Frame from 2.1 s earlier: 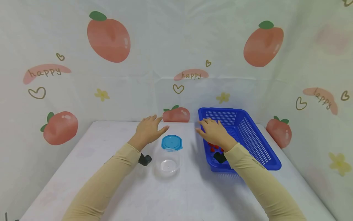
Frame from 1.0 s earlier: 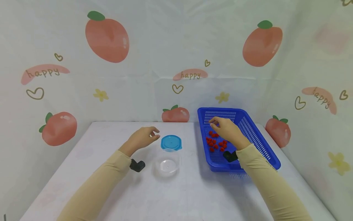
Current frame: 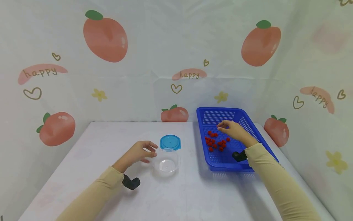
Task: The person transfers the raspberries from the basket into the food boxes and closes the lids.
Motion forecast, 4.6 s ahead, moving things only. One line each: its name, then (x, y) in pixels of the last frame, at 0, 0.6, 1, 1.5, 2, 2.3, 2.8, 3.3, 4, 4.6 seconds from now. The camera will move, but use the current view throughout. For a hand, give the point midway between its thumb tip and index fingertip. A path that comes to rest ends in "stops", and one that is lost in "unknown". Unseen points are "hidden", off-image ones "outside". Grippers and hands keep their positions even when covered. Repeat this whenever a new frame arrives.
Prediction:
red raspberry: (221, 149) (221, 149) (221, 149) (221, 149) (221, 149) (221, 148) (221, 148) (221, 147) (218, 131) (216, 116)
right hand: (217, 129) (218, 137) (219, 145) (220, 149) (221, 150) (222, 151) (222, 152) (222, 151) (217, 133) (214, 117)

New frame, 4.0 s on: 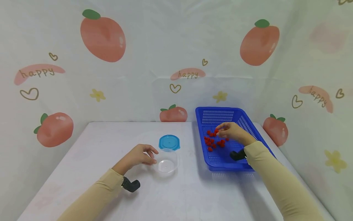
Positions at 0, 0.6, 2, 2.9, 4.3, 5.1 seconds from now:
red raspberry: (217, 131) (215, 116) (178, 153) (175, 158) (160, 163) (160, 163)
right hand: (216, 133) (213, 117) (175, 155) (173, 160) stops

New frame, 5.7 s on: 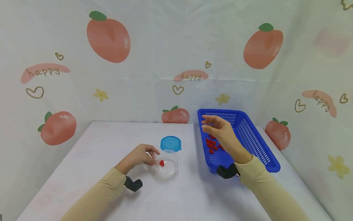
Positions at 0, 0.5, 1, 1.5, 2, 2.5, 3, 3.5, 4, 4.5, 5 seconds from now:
red raspberry: (229, 142) (229, 142) (229, 142) (229, 142) (229, 142) (228, 142) (227, 136) (220, 125) (211, 119) (203, 121) (193, 130)
right hand: (201, 123) (218, 111) (226, 122) (228, 134) (229, 142) (228, 144) (225, 137) (218, 125) (210, 120) (202, 122) (192, 131)

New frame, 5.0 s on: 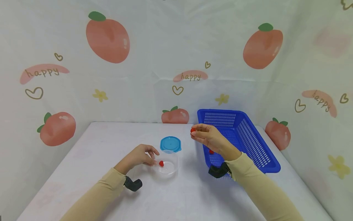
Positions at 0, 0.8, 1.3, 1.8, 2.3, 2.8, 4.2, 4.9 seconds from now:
red raspberry: (193, 131) (179, 150) (174, 159) (174, 159) (174, 160) (167, 173) stops
right hand: (191, 132) (176, 152) (171, 161) (171, 162) (171, 162) (170, 162) (177, 152) (208, 115)

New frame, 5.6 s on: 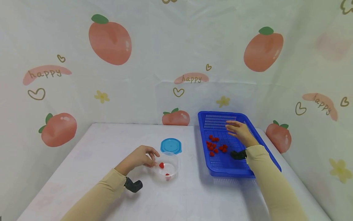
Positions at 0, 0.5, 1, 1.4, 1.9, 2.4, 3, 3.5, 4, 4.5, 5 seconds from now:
red raspberry: (224, 147) (224, 147) (224, 147) (224, 147) (224, 146) (226, 138) (227, 124) (227, 115) (219, 113) (202, 124) (183, 140)
right hand: (226, 124) (226, 138) (226, 146) (226, 148) (225, 149) (225, 141) (226, 124) (225, 116) (219, 113) (200, 124) (180, 141)

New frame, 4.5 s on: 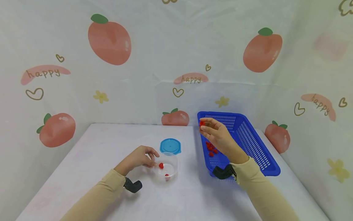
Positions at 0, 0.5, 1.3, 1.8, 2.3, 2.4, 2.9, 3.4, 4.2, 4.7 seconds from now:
red raspberry: (202, 124) (183, 141) (175, 161) (174, 162) (174, 162) (174, 162) (165, 164) stops
right hand: (200, 124) (180, 142) (170, 163) (170, 164) (170, 164) (170, 164) (170, 164) (170, 164) (180, 147) (217, 108)

